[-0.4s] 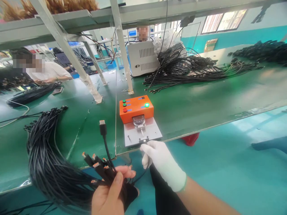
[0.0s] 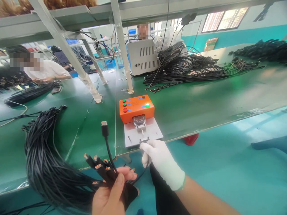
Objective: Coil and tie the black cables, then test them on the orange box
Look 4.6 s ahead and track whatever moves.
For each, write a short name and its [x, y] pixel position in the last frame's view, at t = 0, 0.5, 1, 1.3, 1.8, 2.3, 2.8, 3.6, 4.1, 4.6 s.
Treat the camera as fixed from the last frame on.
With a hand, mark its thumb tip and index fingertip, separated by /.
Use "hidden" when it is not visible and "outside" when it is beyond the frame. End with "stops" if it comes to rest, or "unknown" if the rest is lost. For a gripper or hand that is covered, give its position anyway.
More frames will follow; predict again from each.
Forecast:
bundle of black cables: [61, 181] [61, 181] [54, 194] [56, 193] [59, 184] [62, 179] [59, 184] [54, 190] [61, 182] [63, 176]
black USB cable: [109, 151] [113, 151] [138, 156] [150, 161] [152, 184] [150, 181] [152, 191] [144, 183] [144, 177] [144, 173]
left hand: [122, 173]/[124, 170] [123, 173]/[126, 167] [136, 177]/[137, 174] [145, 182]/[146, 181] [119, 175]/[122, 171] [120, 174]/[123, 167] [124, 172]/[126, 172] [114, 174]/[119, 174] [119, 171]/[122, 172] [121, 169]/[127, 167]
right hand: [142, 143]/[143, 152] [142, 143]/[145, 154] [164, 149]/[163, 139] [156, 140]/[147, 142] [145, 145]/[142, 155] [144, 143]/[140, 151] [146, 151]/[142, 161] [146, 148]/[142, 158] [145, 143]/[142, 152] [144, 141]/[141, 149]

